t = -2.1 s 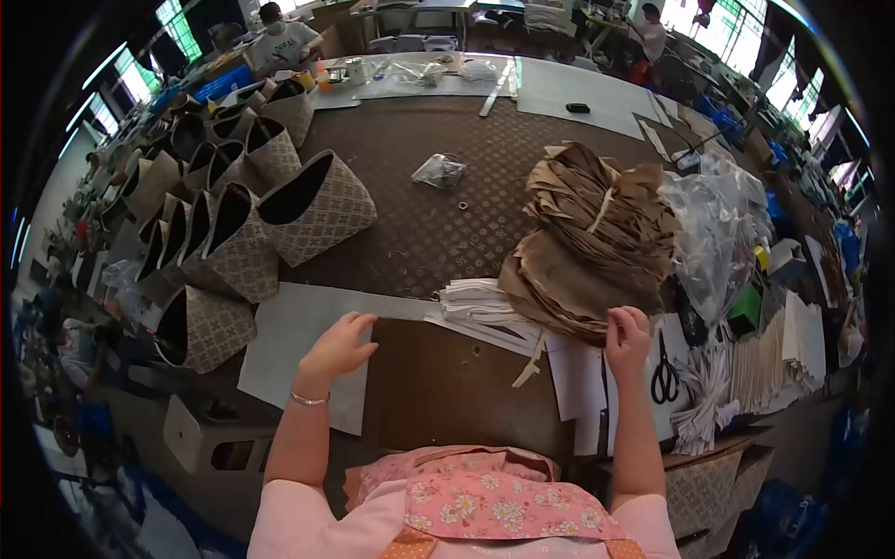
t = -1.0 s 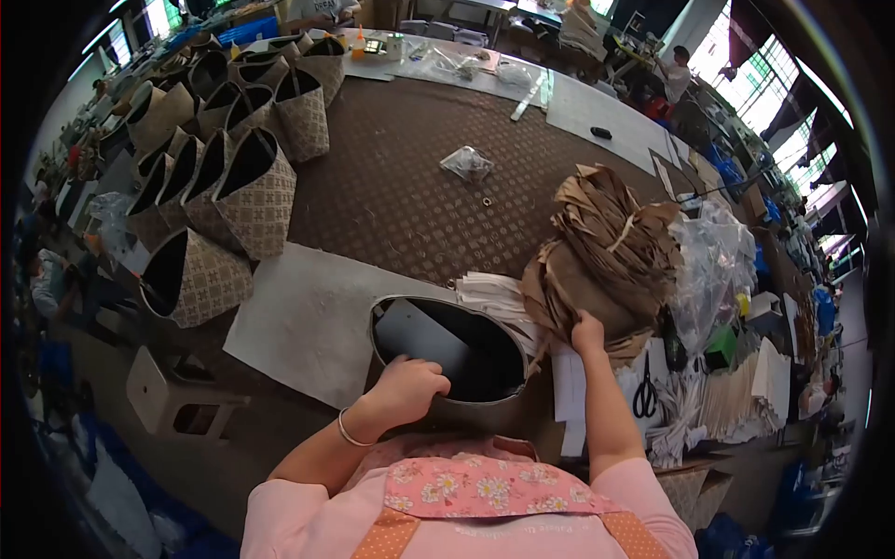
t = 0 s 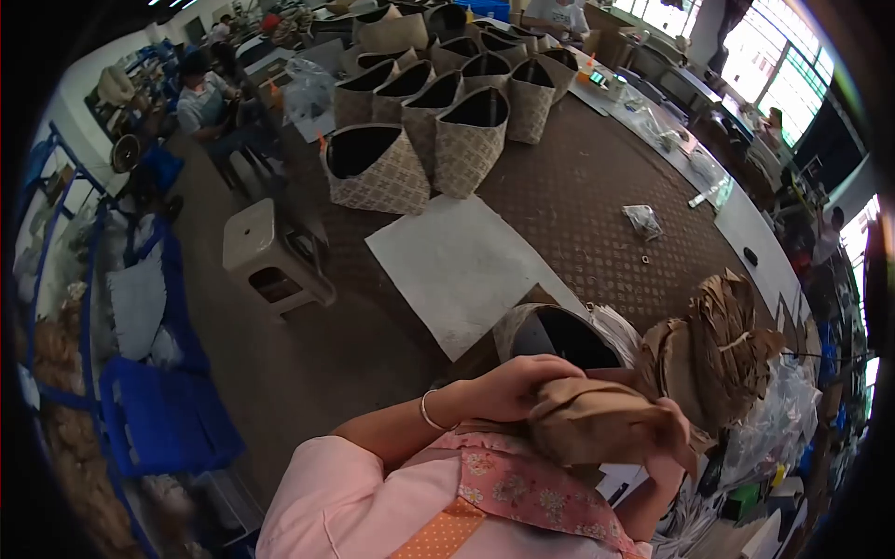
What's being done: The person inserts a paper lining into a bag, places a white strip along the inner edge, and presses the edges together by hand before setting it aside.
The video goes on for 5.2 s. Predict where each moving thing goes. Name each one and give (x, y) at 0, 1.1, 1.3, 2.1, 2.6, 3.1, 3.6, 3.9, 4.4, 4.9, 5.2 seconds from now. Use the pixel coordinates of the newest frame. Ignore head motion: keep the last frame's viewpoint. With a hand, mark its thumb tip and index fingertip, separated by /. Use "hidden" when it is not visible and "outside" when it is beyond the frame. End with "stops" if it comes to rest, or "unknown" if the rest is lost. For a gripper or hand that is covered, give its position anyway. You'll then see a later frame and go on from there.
beige patterned bag: (548, 340) (553, 379) (566, 365) (573, 377) (565, 369) (572, 383) (585, 378) (596, 378) stops
brown lining: (601, 422) (552, 357) (550, 359) (576, 365) (551, 378) (556, 383) (558, 375) stops
left hand: (554, 409)/(582, 381) (522, 376)/(541, 348) (544, 386)/(539, 361) (532, 380)/(532, 369) (517, 386)/(521, 383) (539, 364)/(536, 359) (536, 337)/(528, 337) (546, 328)/(541, 324) (544, 313)/(544, 304) (553, 338)/(558, 297) (554, 345)/(568, 300)
right hand: (630, 428)/(645, 402) (566, 358)/(566, 346) (558, 382)/(559, 376) (609, 377)/(609, 364) (550, 388)/(546, 377) (563, 361)/(561, 349) (554, 338)/(551, 329) (563, 329)/(563, 323) (561, 334)/(563, 330) (555, 331)/(557, 325) (556, 328)/(558, 323)

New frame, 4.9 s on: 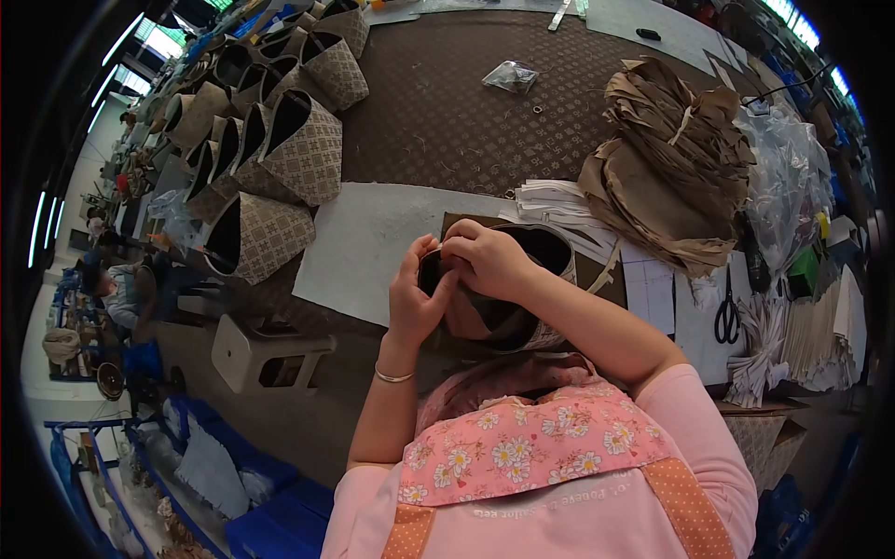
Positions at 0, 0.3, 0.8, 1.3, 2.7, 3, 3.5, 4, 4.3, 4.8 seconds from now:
brown lining: (482, 307) (483, 310) (482, 307) (479, 304) (485, 286) (492, 287) (492, 289) (475, 308) (474, 306) (468, 313)
left hand: (453, 274)/(427, 234) (461, 279)/(432, 232) (439, 267)/(432, 247) (435, 261)/(435, 247) (447, 245)/(452, 238) (464, 241)/(464, 234) (450, 259)/(449, 235) (434, 291)/(433, 271) stops
right hand: (452, 265)/(449, 259) (450, 262)/(449, 255) (448, 261)/(449, 256) (445, 259)/(450, 254) (489, 242)/(495, 236) (490, 237)/(499, 232) (488, 239)/(487, 234) (448, 275)/(440, 273) (443, 277)/(439, 271) (436, 284)/(428, 277)

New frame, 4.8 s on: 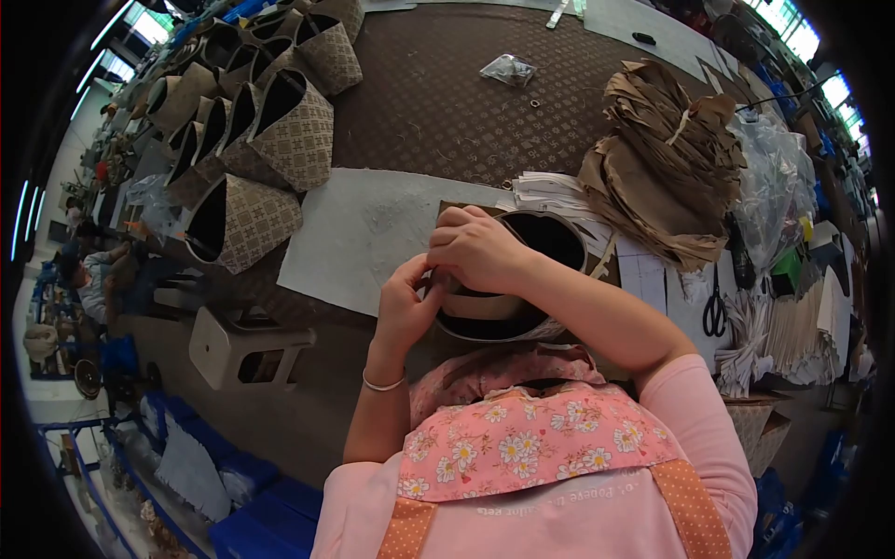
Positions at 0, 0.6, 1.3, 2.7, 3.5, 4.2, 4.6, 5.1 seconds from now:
beige patterned bag: (506, 291) (461, 233) (531, 265) (536, 272) (540, 261) stops
brown lining: (478, 302) (490, 243) (526, 275) (521, 275) (515, 262) stops
left hand: (447, 279)/(444, 255) (361, 277)/(349, 257) (482, 281)/(483, 263) (485, 250)/(492, 238) (478, 208)/(469, 209) (474, 211)/(474, 204) (490, 206)/(494, 194) (491, 207)/(492, 199)
right hand: (445, 271)/(438, 263) (617, 245)/(623, 222) (514, 255)/(520, 239) (511, 232)/(497, 220) (497, 201)/(496, 197) (496, 202)/(506, 199) (512, 209)/(519, 201) (508, 208)/(509, 202)

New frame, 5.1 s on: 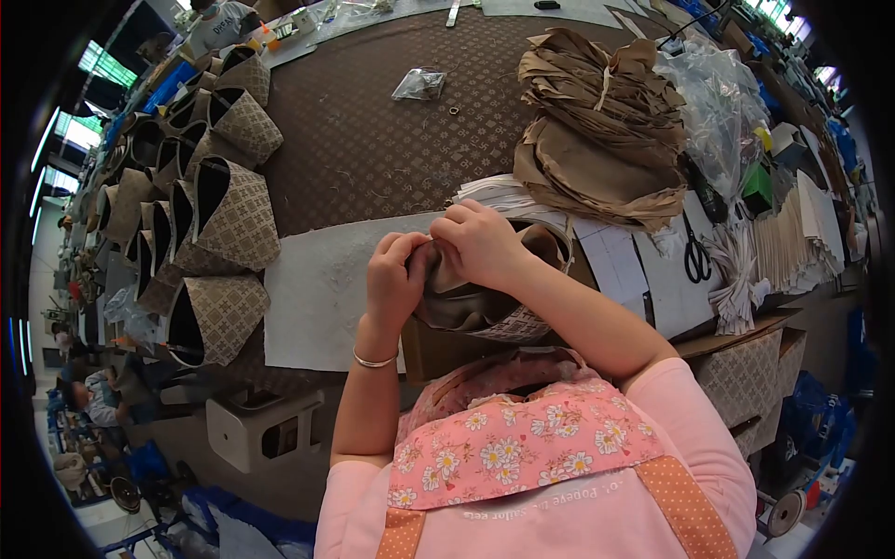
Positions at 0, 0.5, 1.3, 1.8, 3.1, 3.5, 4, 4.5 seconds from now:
beige patterned bag: (489, 288) (505, 305) (446, 307) (442, 305) (442, 304) (440, 304) (436, 308) (432, 311)
brown lining: (468, 293) (520, 337) (447, 304) (447, 304) (452, 300) (451, 302) (444, 306) (443, 308)
left hand: (426, 247)/(424, 239) (477, 292)/(479, 291) (368, 273)/(366, 271) (367, 261)/(373, 251) (376, 258)/(386, 243) (374, 257)/(383, 242) (375, 259)/(383, 244) (374, 268)/(385, 253)
right hand: (443, 243)/(442, 236) (453, 311)/(440, 302) (546, 317)/(549, 278) (533, 303)/(539, 294) (507, 273)/(511, 266) (486, 268)/(489, 263) (447, 259)/(446, 253) (431, 260)/(434, 255)

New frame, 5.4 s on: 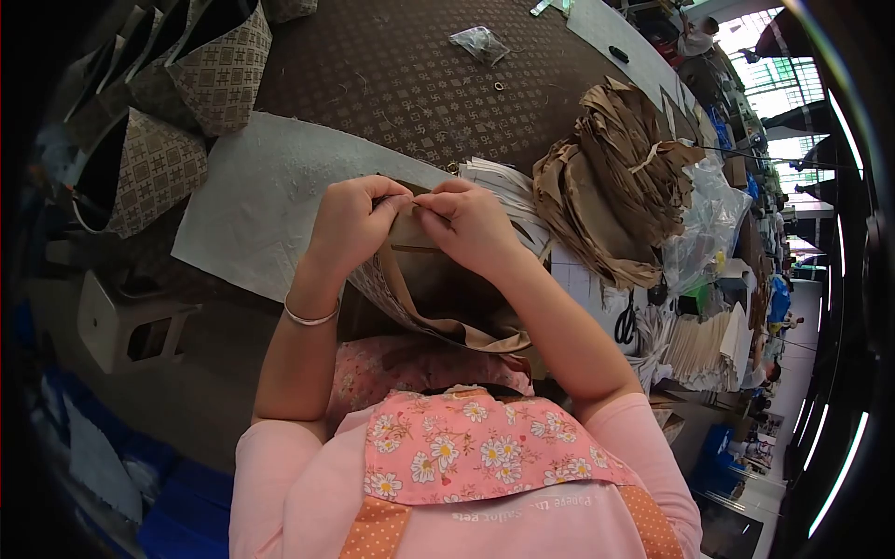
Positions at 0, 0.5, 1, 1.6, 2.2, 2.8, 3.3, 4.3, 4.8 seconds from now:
beige patterned bag: (436, 279) (448, 278) (454, 295) (527, 238) (527, 310) (488, 308) (485, 305) (491, 323) (513, 315)
brown lining: (447, 284) (454, 279) (466, 303) (584, 244) (532, 314) (472, 295) (476, 291) (526, 335) (527, 314)
left hand: (400, 198)/(404, 194) (404, 199)/(408, 201) (371, 227)/(388, 221) (476, 355)/(485, 331) (484, 278)/(514, 252) (540, 310)/(547, 307) (552, 339)/(551, 326) (546, 317)/(545, 307) (533, 280)/(531, 278)
right hand: (422, 214)/(417, 205) (544, 295)/(544, 275) (472, 217)/(467, 217) (578, 334)/(560, 323) (572, 316)/(598, 284) (570, 342)/(581, 330) (568, 348)/(577, 337) (577, 343)/(584, 344) (586, 314)/(592, 311)

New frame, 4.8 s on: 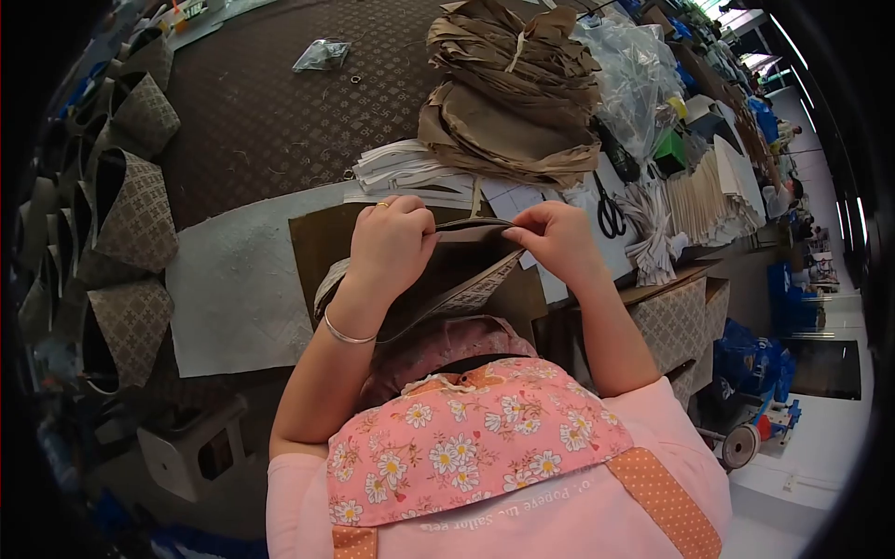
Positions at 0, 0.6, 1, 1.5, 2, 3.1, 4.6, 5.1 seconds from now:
beige patterned bag: (431, 277) (436, 274) (433, 276) (434, 279) (418, 276) (408, 286) stops
brown lining: (445, 268) (454, 264) (449, 269) (438, 273) (413, 276) (402, 291) (402, 300) (400, 303)
left hand: (431, 234)/(426, 233) (435, 228)/(430, 231) (437, 227)/(431, 231) (407, 252)/(402, 237) (334, 262)/(355, 238) (349, 277)/(361, 253) (372, 246)/(371, 245) (371, 252)/(371, 251)
right hand: (510, 234)/(518, 227) (501, 225)/(505, 221) (486, 221)/(488, 212) (467, 219)/(458, 214) (452, 216)/(443, 213) (408, 237)/(402, 236) (396, 245)/(390, 239) (400, 254)/(387, 250)

